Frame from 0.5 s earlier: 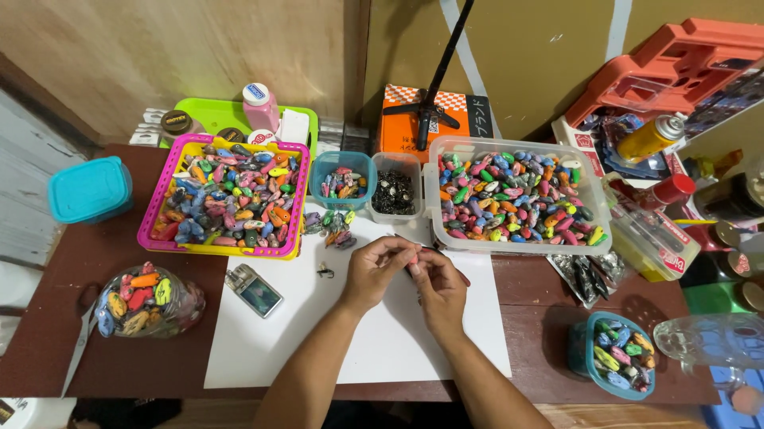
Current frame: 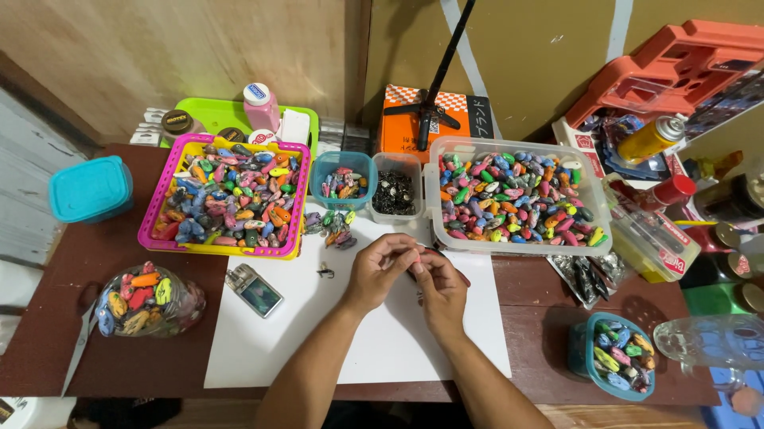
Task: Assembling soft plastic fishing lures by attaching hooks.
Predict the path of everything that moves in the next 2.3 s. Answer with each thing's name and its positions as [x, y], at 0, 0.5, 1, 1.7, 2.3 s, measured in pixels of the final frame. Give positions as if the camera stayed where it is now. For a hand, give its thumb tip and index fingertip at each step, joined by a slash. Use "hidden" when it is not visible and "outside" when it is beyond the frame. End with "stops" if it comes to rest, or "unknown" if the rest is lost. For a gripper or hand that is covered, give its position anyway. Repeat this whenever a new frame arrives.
pink soft plastic lure: [415, 255] [399, 244] [400, 247] [399, 246] [383, 236]
left hand: [415, 252]/[416, 243] [396, 239]/[402, 228] [389, 238]/[399, 226] [386, 239]/[399, 231] [371, 227]/[379, 217]

